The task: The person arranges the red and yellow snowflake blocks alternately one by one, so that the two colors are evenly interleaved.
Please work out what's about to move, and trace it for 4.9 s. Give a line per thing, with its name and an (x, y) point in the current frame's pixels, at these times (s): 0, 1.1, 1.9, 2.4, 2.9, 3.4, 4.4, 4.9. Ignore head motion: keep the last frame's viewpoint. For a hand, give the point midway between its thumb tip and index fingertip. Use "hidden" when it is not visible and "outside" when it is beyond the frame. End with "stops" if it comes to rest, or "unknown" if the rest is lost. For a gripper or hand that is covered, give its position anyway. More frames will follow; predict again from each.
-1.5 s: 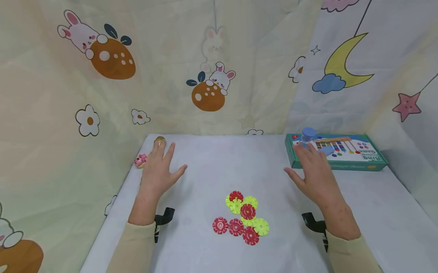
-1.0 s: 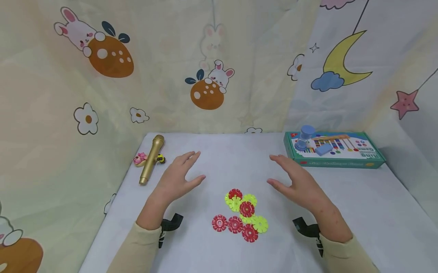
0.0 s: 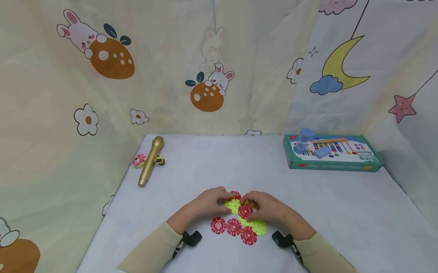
yellow snowflake block: (233, 206) (232, 204) (200, 174) (168, 169) (170, 177) stops
red snowflake block: (245, 212) (247, 212) (246, 213) (246, 214) (245, 214) (247, 218) (223, 167) (189, 169)
left hand: (236, 206) (235, 208) (203, 177) (171, 171) (172, 179) stops
right hand: (244, 213) (246, 214) (246, 215) (245, 216) (245, 216) (247, 216) (228, 166) (194, 168)

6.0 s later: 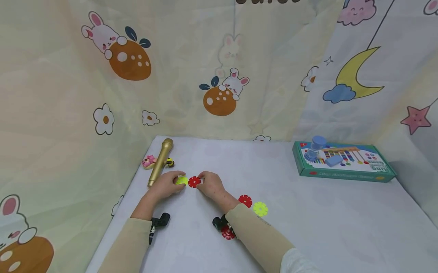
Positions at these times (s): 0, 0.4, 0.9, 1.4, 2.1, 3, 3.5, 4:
yellow snowflake block: (260, 209) (260, 209) (260, 209) (259, 209) (263, 208) (214, 179) (210, 182) (207, 183)
left hand: (186, 182) (195, 183) stops
right hand: (199, 183) (200, 183) (219, 180) (254, 205) (264, 207) (216, 178) (212, 183) (213, 184)

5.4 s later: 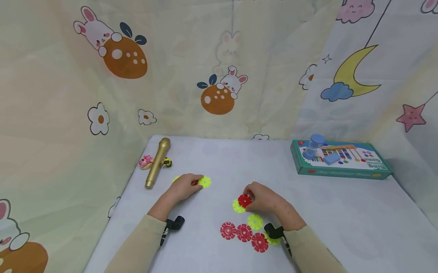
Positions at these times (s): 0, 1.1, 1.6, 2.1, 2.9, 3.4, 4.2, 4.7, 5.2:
red snowflake block: (245, 201) (221, 179) (218, 182) (217, 181) (217, 182) (217, 182) (217, 182) (217, 182) (221, 182)
yellow snowflake block: (239, 206) (239, 206) (239, 206) (239, 206) (240, 206) (240, 206) (232, 181) stops
right hand: (246, 205) (223, 182) (221, 184) (221, 184) (242, 207) (242, 209) (234, 181) (236, 185) (237, 185)

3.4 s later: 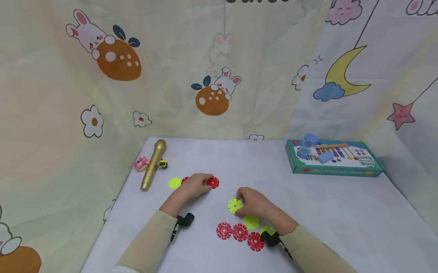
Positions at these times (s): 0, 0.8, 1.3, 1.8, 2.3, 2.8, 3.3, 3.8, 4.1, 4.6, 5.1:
yellow snowflake block: (235, 206) (227, 181) (226, 183) (225, 183) (225, 183) (226, 183) (226, 183) (226, 183) (226, 183) (230, 181) hidden
red snowflake block: (255, 242) (255, 242) (255, 242) (255, 242) (255, 242) (255, 239) (252, 199) (241, 183) (240, 182) stops
left hand: (214, 183) (214, 183) (215, 183) (226, 185) (226, 184) (226, 184) (226, 184) (226, 184) (226, 184) (238, 184) (241, 184)
right hand: (238, 209) (229, 181) (232, 185) (232, 185) (256, 215) (255, 243) (253, 198) (245, 182) (245, 184) (244, 185) (238, 197)

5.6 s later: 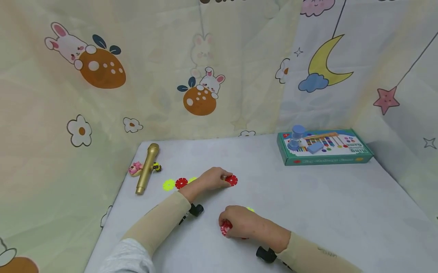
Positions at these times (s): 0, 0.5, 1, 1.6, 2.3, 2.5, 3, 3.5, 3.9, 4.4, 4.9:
yellow snowflake block: (250, 210) (249, 215) (248, 182) (244, 181) (244, 180) (244, 181) (244, 181) (244, 181) (244, 181) (245, 178) hidden
red snowflake block: (227, 228) (231, 229) (231, 229) (231, 229) (231, 229) (231, 229) (231, 230) (245, 197) (259, 180) stops
left hand: (233, 181) (234, 181) (233, 181) (233, 181) (245, 181) (245, 181) (245, 181) (245, 182) (245, 181) (251, 180) (257, 182)
right hand: (224, 234) (249, 219) (250, 180) (250, 182) (251, 184) (240, 207) (230, 234) (245, 197) (260, 180) (260, 182) (262, 185)

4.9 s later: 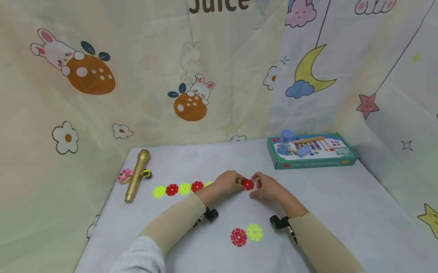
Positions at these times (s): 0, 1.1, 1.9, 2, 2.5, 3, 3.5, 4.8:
yellow snowflake block: (255, 232) (254, 231) (262, 187) stops
red snowflake block: (239, 237) (239, 237) (239, 237) (239, 237) (239, 237) (239, 237) (239, 237) (243, 230)
left hand: (248, 186) (247, 185) (248, 185) (248, 185) (248, 185) (262, 185) stops
right hand: (253, 189) (251, 237) (260, 189) (260, 186) (263, 185) (264, 184) (248, 218) (243, 234)

